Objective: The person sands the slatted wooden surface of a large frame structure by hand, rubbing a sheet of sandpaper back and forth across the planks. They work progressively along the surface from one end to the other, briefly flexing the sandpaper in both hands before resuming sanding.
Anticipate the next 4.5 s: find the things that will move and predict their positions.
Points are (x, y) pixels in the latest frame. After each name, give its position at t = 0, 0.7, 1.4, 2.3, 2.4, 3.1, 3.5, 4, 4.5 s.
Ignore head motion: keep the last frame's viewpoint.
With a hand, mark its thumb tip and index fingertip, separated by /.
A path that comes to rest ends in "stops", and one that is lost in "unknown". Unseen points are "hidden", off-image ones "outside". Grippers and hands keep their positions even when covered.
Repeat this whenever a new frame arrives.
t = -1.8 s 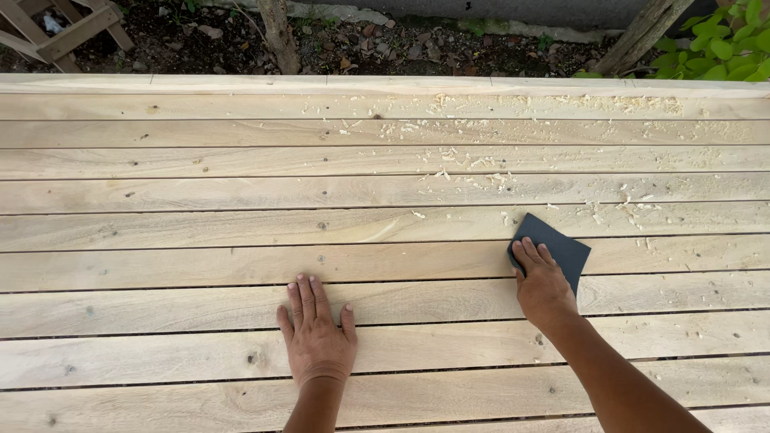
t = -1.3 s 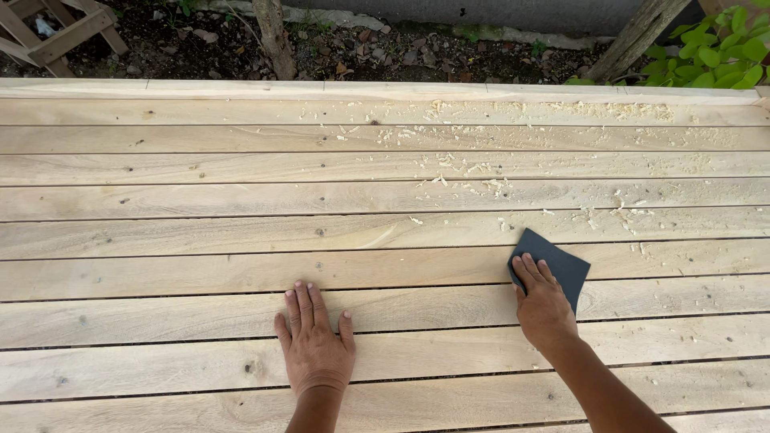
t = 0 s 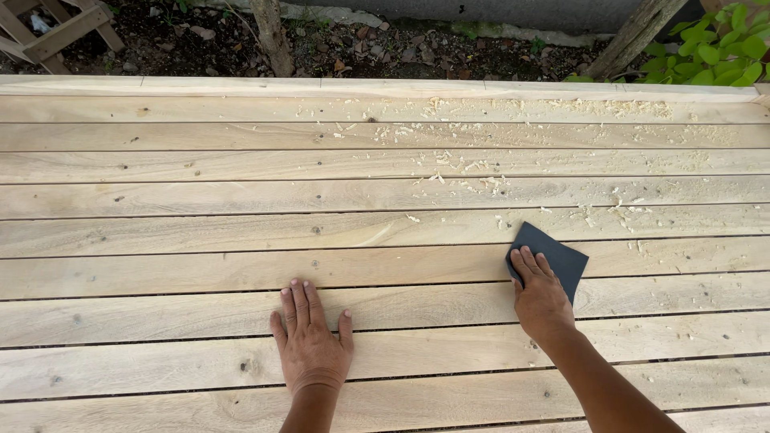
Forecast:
dark grey sandpaper sheet: (547, 263) (566, 332) (536, 269) (380, 287) (434, 276) (447, 271) (394, 273) (454, 280) (371, 307)
left hand: (347, 306)/(302, 278) (347, 306)/(303, 277) (346, 306)/(302, 279) (333, 303)/(305, 271) (334, 303)/(305, 272) (332, 304)/(310, 266) (304, 306)/(275, 271) (305, 309)/(281, 273) (308, 306)/(287, 271)
right hand: (514, 280)/(515, 252) (535, 358)/(529, 311) (503, 290)/(505, 258) (376, 323)/(354, 285) (422, 308)/(405, 273) (433, 296)/(419, 258) (376, 301)/(363, 259) (425, 299)/(421, 259) (354, 349)/(334, 301)

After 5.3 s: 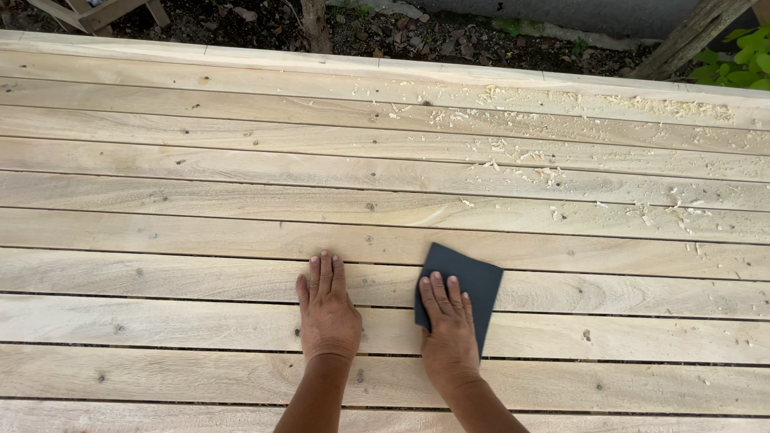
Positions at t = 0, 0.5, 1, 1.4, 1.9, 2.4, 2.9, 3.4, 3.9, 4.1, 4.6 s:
dark grey sandpaper sheet: (458, 295) (491, 322) (439, 335) (422, 325) (403, 315) (391, 309) (399, 310) (421, 316) (419, 335) (371, 310) (496, 309)
left hand: (341, 283)/(334, 242) (323, 293)/(314, 254) (310, 307)/(315, 260) (308, 309)/(315, 261) (310, 307)/(315, 259) (309, 309)/(316, 260) (309, 306)/(318, 257) (311, 307)/(318, 258) (312, 308)/(318, 261) (320, 308)/(314, 263) (303, 305)/(308, 258)
right hand: (432, 322)/(431, 279) (471, 353)/(456, 303) (424, 384)/(390, 335) (404, 373)/(370, 329) (400, 366)/(367, 324) (397, 359)/(363, 323) (405, 354)/(363, 326) (422, 355)/(372, 326) (403, 387)/(373, 331) (366, 355)/(340, 314) (470, 332)/(467, 293)

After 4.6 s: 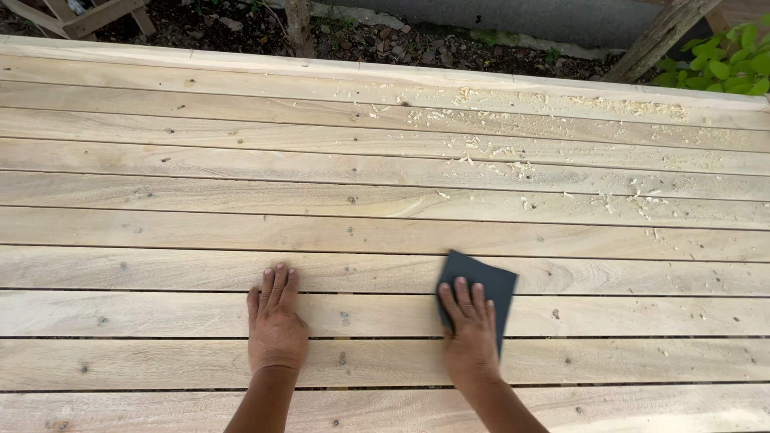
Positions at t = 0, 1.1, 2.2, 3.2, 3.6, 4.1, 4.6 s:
dark grey sandpaper sheet: (476, 300) (499, 302) (639, 264) (681, 261) (523, 249) (654, 258) (756, 262)
left hand: (288, 298)/(293, 253) (453, 290)/(426, 247) (560, 276)/(526, 239) (548, 281)/(527, 243) (590, 274)/(546, 234) (552, 277)/(515, 243) (557, 275)/(521, 237)
right hand: (452, 323)/(449, 285) (482, 329)/(475, 290) (605, 273)/(605, 242) (644, 267)/(641, 241) (497, 273)/(493, 243) (605, 259)/(610, 230) (701, 250)/(698, 226)

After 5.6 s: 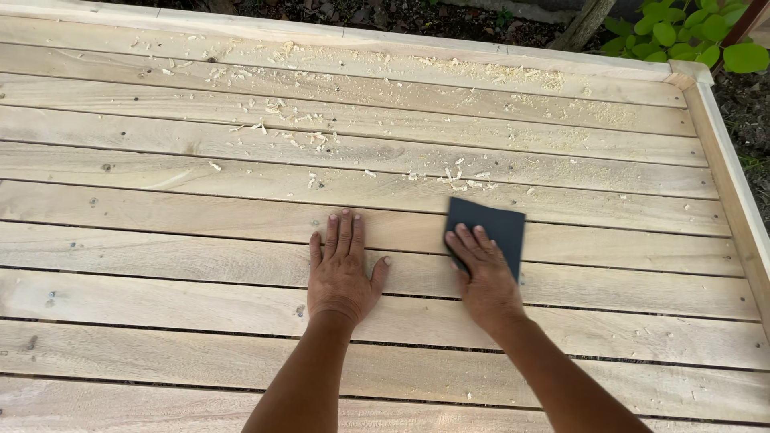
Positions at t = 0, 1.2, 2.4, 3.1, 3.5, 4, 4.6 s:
dark grey sandpaper sheet: (485, 239) (460, 236) (544, 237) (583, 260) (505, 266) (591, 270) (581, 258)
left hand: (396, 245)/(359, 195) (408, 231)/(366, 190) stops
right hand: (452, 261)/(445, 228) (437, 265)/(426, 229) (521, 273)/(509, 242) (560, 289)/(551, 258) (486, 297)/(478, 261) (549, 279)/(553, 251) (534, 263)/(543, 235)

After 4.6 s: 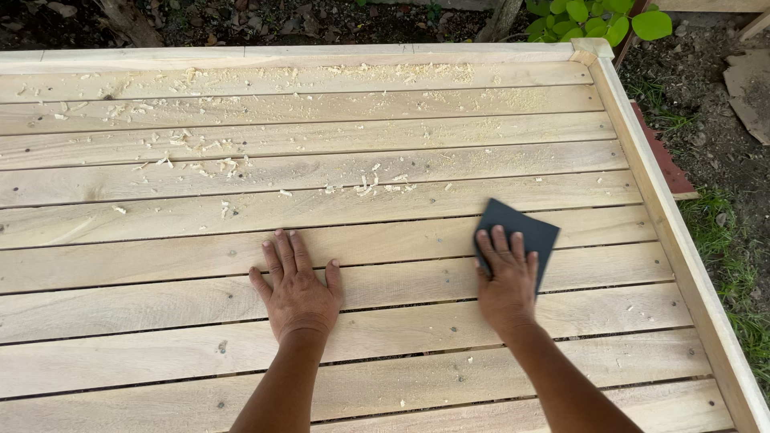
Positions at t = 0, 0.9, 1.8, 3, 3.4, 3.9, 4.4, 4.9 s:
dark grey sandpaper sheet: (516, 243) (546, 257) (478, 259) (483, 246) (493, 204) (487, 233) (478, 246) (485, 257)
left hand: (338, 247)/(287, 212) (338, 250)/(292, 210) (431, 277)/(397, 236) (484, 212)/(488, 220) (467, 203)/(480, 189) (506, 238)/(504, 241) (499, 276)/(507, 264) (530, 243)/(514, 196)
right hand: (473, 254)/(479, 225) (516, 280)/(509, 251) (458, 289)/(447, 255) (510, 235)/(496, 233) (571, 256)/(605, 227) (567, 259)/(593, 235) (562, 265)/(587, 242) (561, 266)/(585, 242)

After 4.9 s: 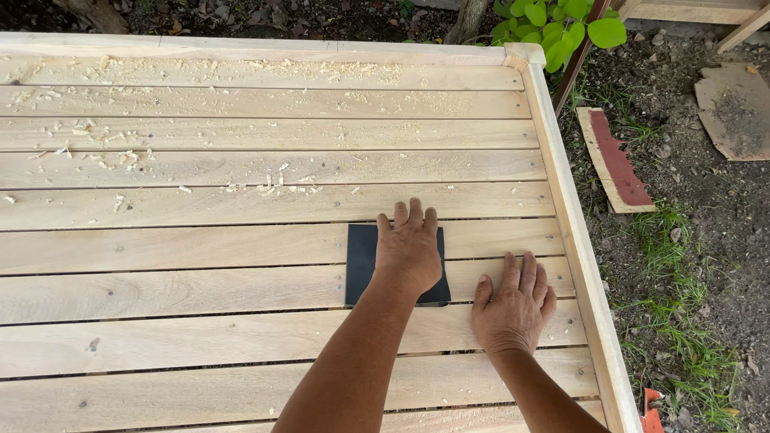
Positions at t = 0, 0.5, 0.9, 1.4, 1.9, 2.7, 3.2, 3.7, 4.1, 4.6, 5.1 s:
dark grey sandpaper sheet: (396, 263) (397, 259) (429, 263) (410, 244) (425, 257) (407, 270) (497, 275) (483, 277) (403, 278) (380, 267) (416, 303)
left hand: (439, 251)/(431, 202) (373, 321)/(402, 242) (373, 272)/(402, 265) (400, 259)/(377, 226) (403, 259)/(401, 251) (377, 277)/(398, 254) (453, 280)/(478, 252) (442, 279)/(469, 257) (373, 287)/(402, 262) (340, 273)/(365, 248) (395, 338)/(422, 292)
right hand: (486, 275)/(514, 251) (487, 276)/(516, 253) (442, 273)/(473, 214) (429, 256)/(437, 256) (437, 263)/(450, 254) (439, 278)/(429, 262) (513, 271)/(497, 251) (502, 278)/(491, 259) (444, 288)/(434, 270) (421, 278)/(415, 256) (491, 290)/(523, 262)

